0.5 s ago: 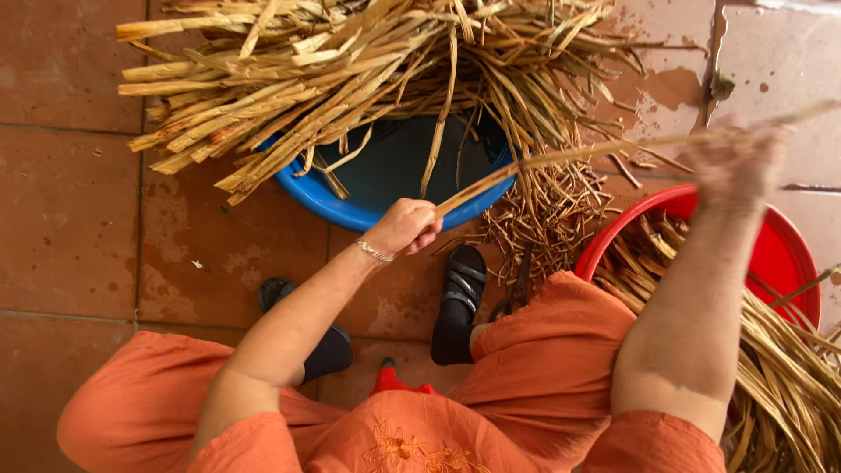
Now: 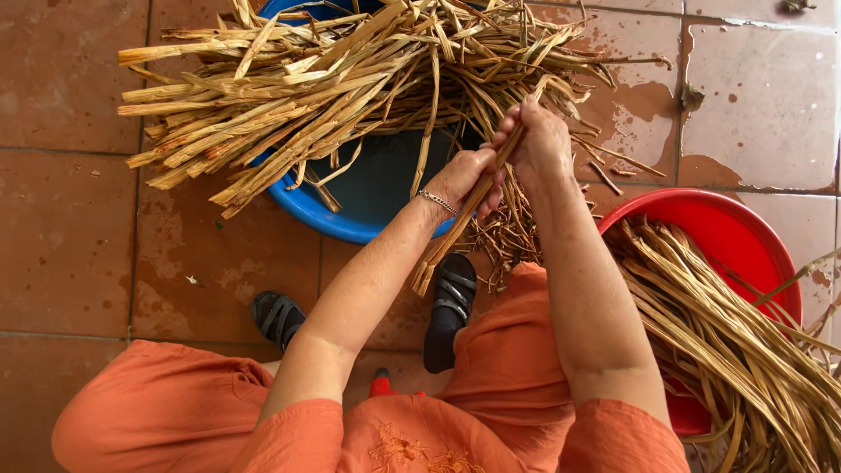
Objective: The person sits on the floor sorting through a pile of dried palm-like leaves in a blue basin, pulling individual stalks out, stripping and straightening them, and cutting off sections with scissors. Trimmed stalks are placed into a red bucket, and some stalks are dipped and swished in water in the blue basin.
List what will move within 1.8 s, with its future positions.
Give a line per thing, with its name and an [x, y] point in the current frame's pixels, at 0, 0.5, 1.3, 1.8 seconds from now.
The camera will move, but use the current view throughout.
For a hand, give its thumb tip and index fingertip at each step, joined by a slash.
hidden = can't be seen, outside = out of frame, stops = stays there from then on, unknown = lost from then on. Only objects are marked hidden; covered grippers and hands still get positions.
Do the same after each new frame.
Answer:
long dried tan stalk: [506, 148] [518, 133] [510, 127] [490, 109]
left hand: [495, 158]/[498, 182] [463, 191]/[469, 210] [427, 217]/[438, 220] [393, 171]/[386, 185]
right hand: [532, 94]/[515, 111] [570, 54]/[562, 72] [576, 49]/[561, 59] [455, 136]/[457, 128]

